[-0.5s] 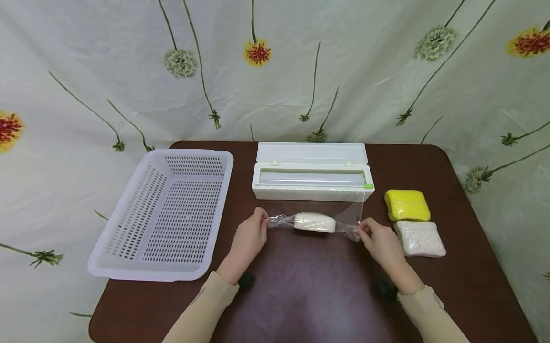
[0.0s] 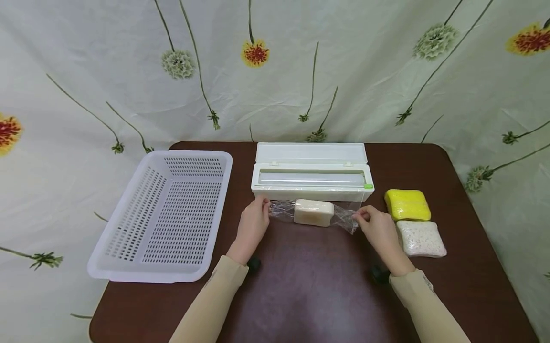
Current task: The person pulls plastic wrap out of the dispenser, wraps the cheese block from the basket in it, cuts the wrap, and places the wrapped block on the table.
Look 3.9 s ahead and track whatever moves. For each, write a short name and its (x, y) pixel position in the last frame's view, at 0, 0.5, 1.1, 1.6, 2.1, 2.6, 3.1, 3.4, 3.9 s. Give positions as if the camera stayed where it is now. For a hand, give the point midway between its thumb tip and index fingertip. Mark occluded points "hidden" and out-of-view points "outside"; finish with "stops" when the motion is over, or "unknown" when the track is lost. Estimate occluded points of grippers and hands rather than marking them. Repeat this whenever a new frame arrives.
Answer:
left hand: (258, 203) (260, 197) (260, 194) (261, 196) (259, 194) (253, 193) (265, 187) (268, 191) (287, 182)
right hand: (345, 214) (344, 207) (346, 201) (342, 202) (349, 195) (350, 187) stops

